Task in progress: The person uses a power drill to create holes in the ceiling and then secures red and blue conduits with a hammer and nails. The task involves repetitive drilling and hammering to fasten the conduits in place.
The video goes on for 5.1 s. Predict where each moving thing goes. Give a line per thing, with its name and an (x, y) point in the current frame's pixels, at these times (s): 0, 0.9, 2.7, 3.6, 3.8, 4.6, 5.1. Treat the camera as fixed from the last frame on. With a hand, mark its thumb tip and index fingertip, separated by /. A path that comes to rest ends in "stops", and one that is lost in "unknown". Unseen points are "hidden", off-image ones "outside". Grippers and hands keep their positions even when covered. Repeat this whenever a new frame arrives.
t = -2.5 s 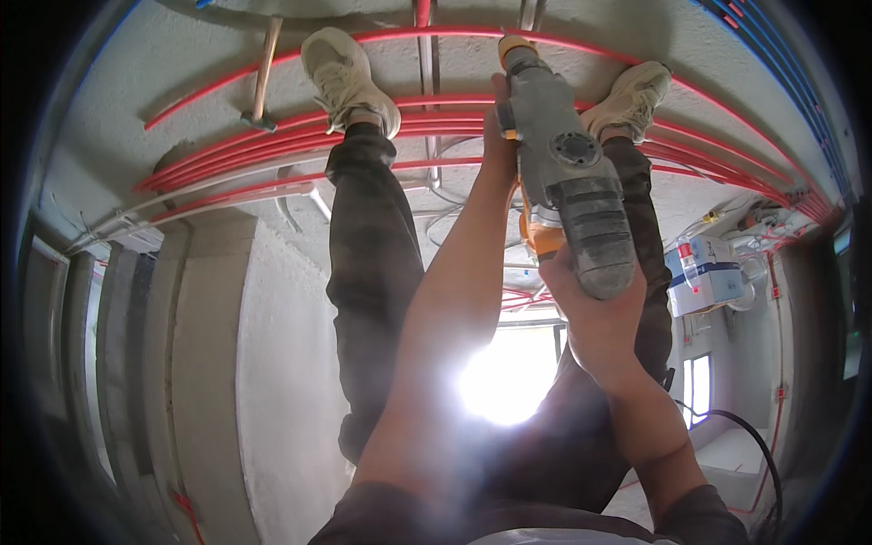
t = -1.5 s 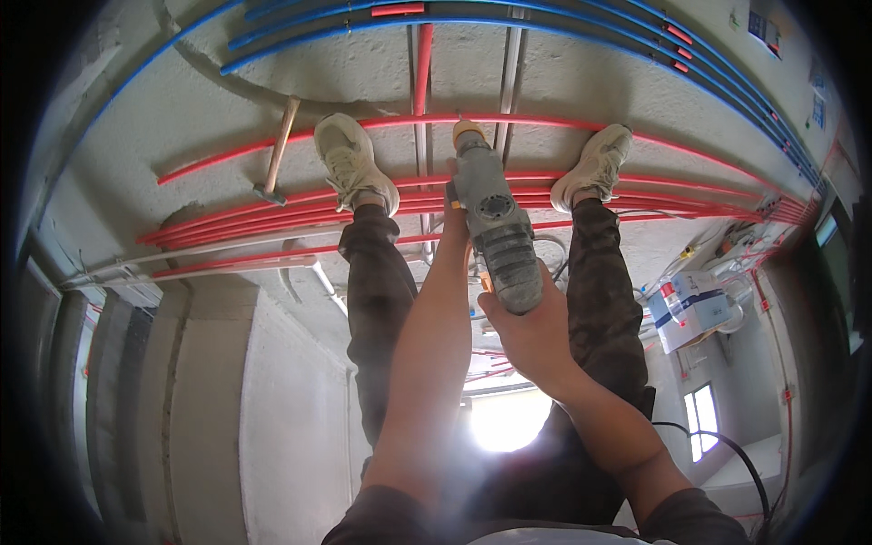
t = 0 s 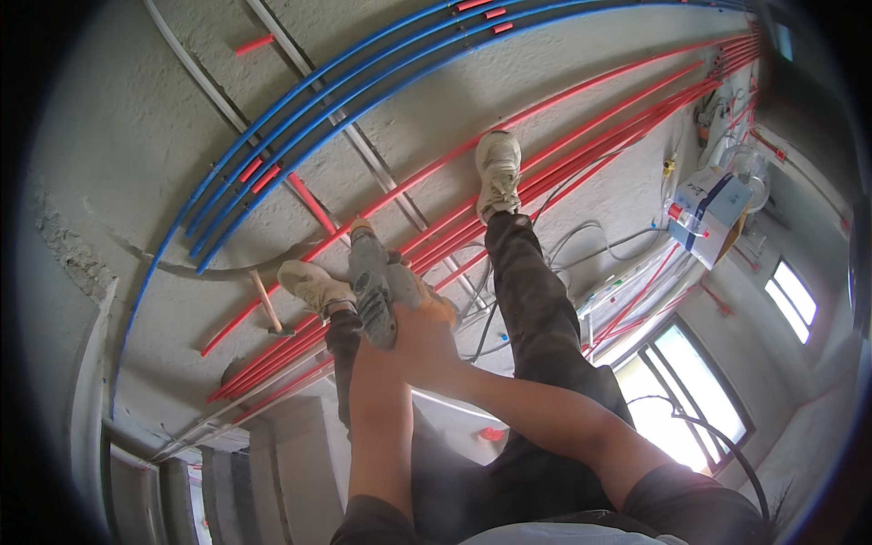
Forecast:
gray and orange power drill: (377, 283) (408, 297) (469, 265) (458, 252) (458, 252) (454, 255) (451, 256)
right hand: (376, 342)/(392, 320) (426, 374)/(430, 348) (482, 329)/(492, 304) (461, 310)/(470, 288) (459, 313)/(468, 286) (456, 315)/(462, 290) (451, 320)/(459, 294)

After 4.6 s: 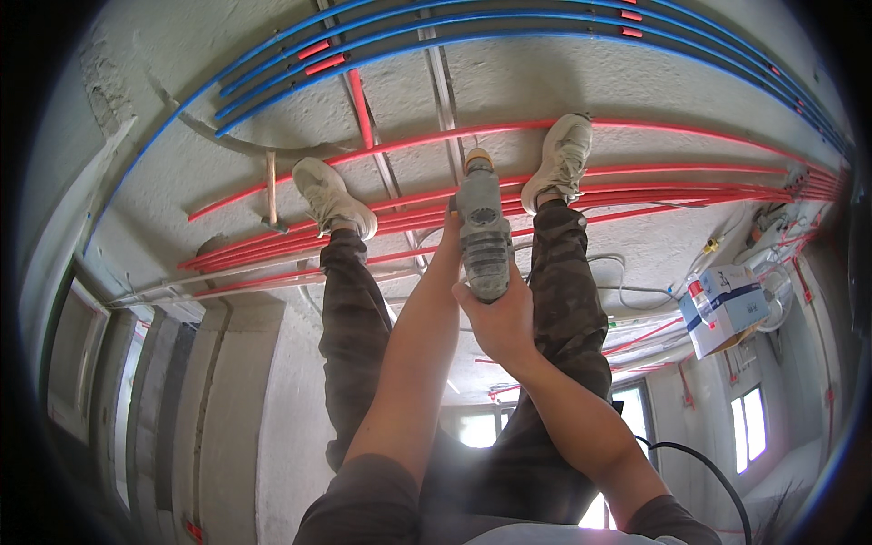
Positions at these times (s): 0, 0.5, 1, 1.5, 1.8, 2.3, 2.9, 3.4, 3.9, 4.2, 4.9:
gray and orange power drill: (482, 223) (480, 223) (486, 220) (472, 219) (468, 220) (466, 220) (481, 227) (495, 240) stops
left hand: (474, 192)/(489, 189) (466, 194)/(482, 190) (449, 290)/(460, 277) (460, 272)/(470, 270) (455, 269)/(466, 271) (455, 271)/(462, 272) (427, 238)/(437, 244) (459, 188)/(494, 191) (456, 182)/(492, 187) (456, 181)/(491, 188) (458, 173)/(496, 182)
right hand: (460, 287)/(478, 264) (453, 290)/(473, 266) (461, 278)/(476, 269) (436, 289)/(459, 262) (430, 291)/(451, 265) (427, 291)/(447, 267) (448, 294)/(471, 271) (471, 316)/(492, 289) (476, 291)/(494, 274) stops

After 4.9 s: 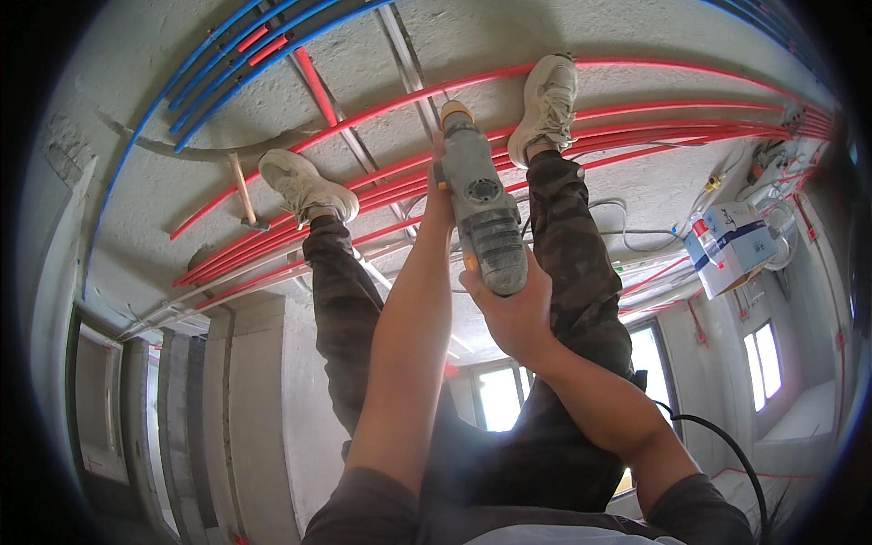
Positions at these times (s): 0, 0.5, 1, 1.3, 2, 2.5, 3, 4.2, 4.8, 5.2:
gray and orange power drill: (481, 198) (482, 192) (477, 188) (479, 186) (484, 169) (483, 164) (492, 167) (408, 209) (402, 205) (398, 199)
left hand: (433, 135)/(477, 139) (435, 132)/(478, 138) (430, 128)/(474, 136) (432, 129)/(476, 136) (433, 126)/(479, 130) (432, 126)/(478, 125) (441, 128)/(483, 129) (381, 176)/(420, 162) (373, 177)/(412, 161) (378, 168)/(413, 159)
right hand: (466, 274)/(481, 251) (463, 276)/(483, 244) (458, 263)/(477, 239) (459, 261)/(477, 234) (470, 238)/(482, 220) (471, 231)/(483, 215) (483, 220)/(497, 215) (385, 296)/(399, 270) (380, 290)/(393, 265) (373, 282)/(387, 255)

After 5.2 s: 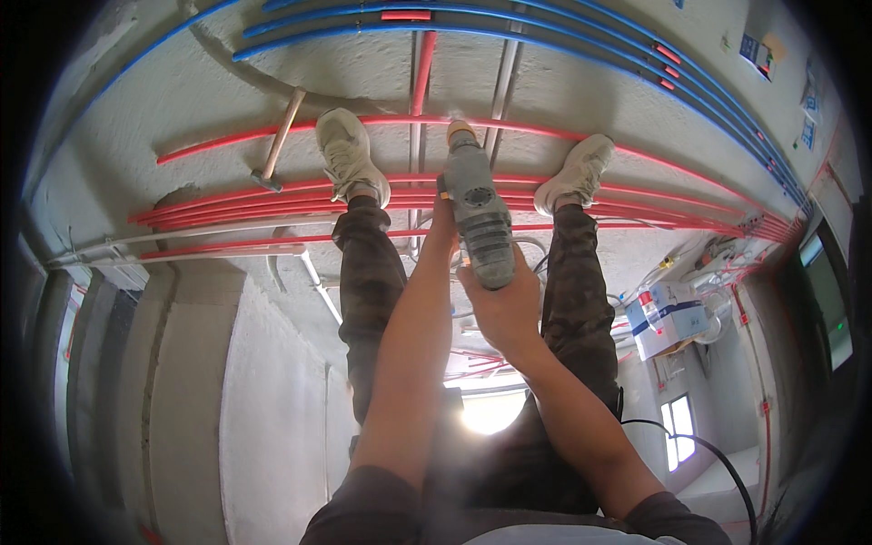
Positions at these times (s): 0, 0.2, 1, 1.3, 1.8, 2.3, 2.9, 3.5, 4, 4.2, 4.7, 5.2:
gray and orange power drill: (477, 204) (479, 196) (487, 181) (484, 181) (493, 175) (524, 180) (719, 370) (728, 356) (735, 390) (722, 352) (668, 299) (673, 295)
left hand: (441, 171)/(476, 175) (434, 164)/(474, 170) (432, 162)/(469, 175) (434, 162)/(470, 174) (435, 161)/(471, 171) (429, 166)/(461, 175) (443, 235)/(471, 234) (616, 241)/(613, 240) (496, 321)/(481, 314) (466, 385)/(455, 382) (565, 392)/(554, 396) (621, 374)/(601, 376)
right hand: (464, 269)/(482, 248) (459, 255)/(478, 234) (449, 238)/(470, 221) (448, 233)/(469, 216) (446, 226)/(467, 208) (441, 224)/(470, 210) (577, 368)/(579, 328) (659, 344)/(656, 321) (679, 346)/(680, 341) (681, 321)/(682, 318) (618, 295)/(615, 292) (589, 315)/(589, 311)

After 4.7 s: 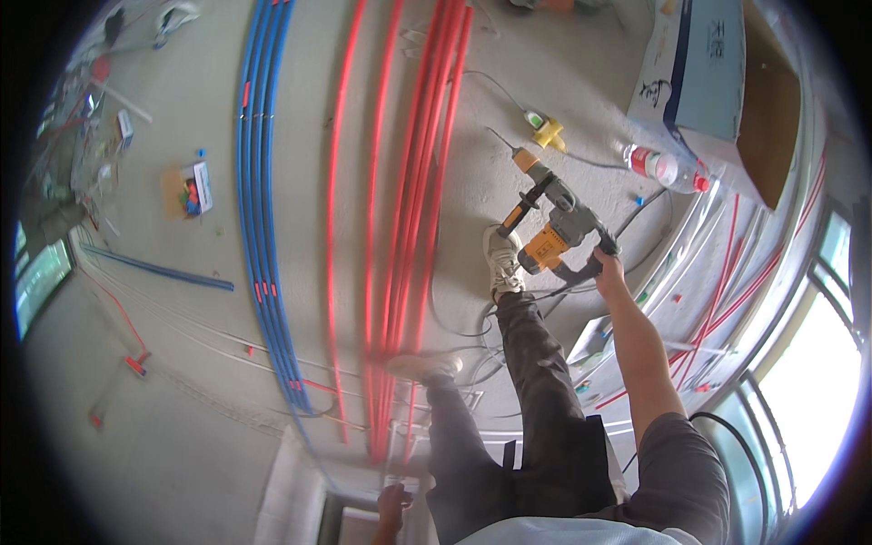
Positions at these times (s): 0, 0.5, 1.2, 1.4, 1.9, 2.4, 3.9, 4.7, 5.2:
left hand: (401, 487)/(404, 490) (381, 474)/(388, 475) (281, 325)/(289, 333) (204, 234)/(217, 247) (491, 288)/(456, 310) outside unknown
right hand: (597, 245)/(597, 244) (586, 317)/(585, 312) (712, 209)/(711, 197) (801, 101)/(782, 94) unknown

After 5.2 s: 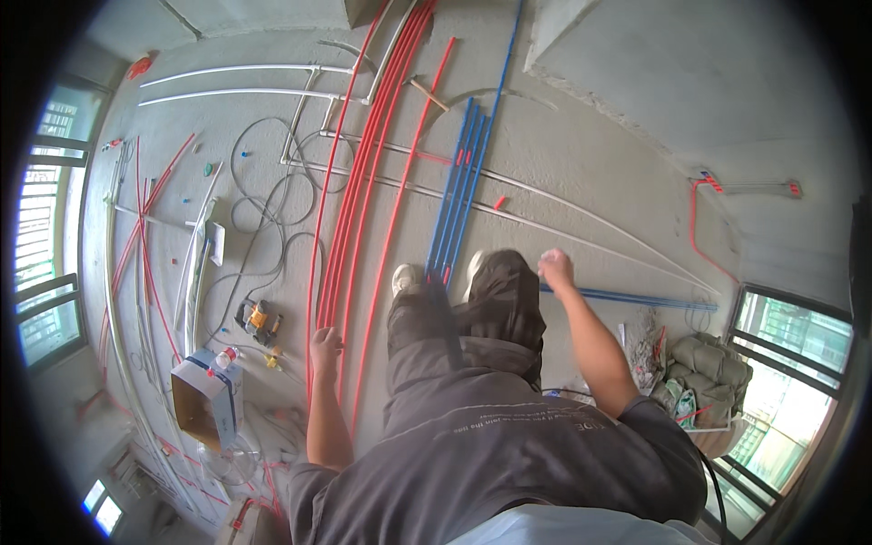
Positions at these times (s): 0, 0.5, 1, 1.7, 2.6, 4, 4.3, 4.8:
wooden-handled hammer: (428, 94) (428, 94) (433, 95) (440, 69) hidden (250, 487) (266, 516) (287, 540)
left hand: (334, 328)/(337, 330) (465, 363)/(469, 367) (567, 315)/(572, 326) (672, 261)/(675, 264) (561, 362)/(565, 356) (317, 489)/(315, 481) (304, 507)/(301, 502) (298, 508)/(295, 501)
right hand: (541, 260)/(542, 259) (506, 128)/(508, 128) (447, 115)/(448, 105) (417, 59)/(415, 61) (370, 247)/(373, 235) (269, 496)/(266, 496) (282, 520)/(278, 521) (299, 538)/(297, 539)

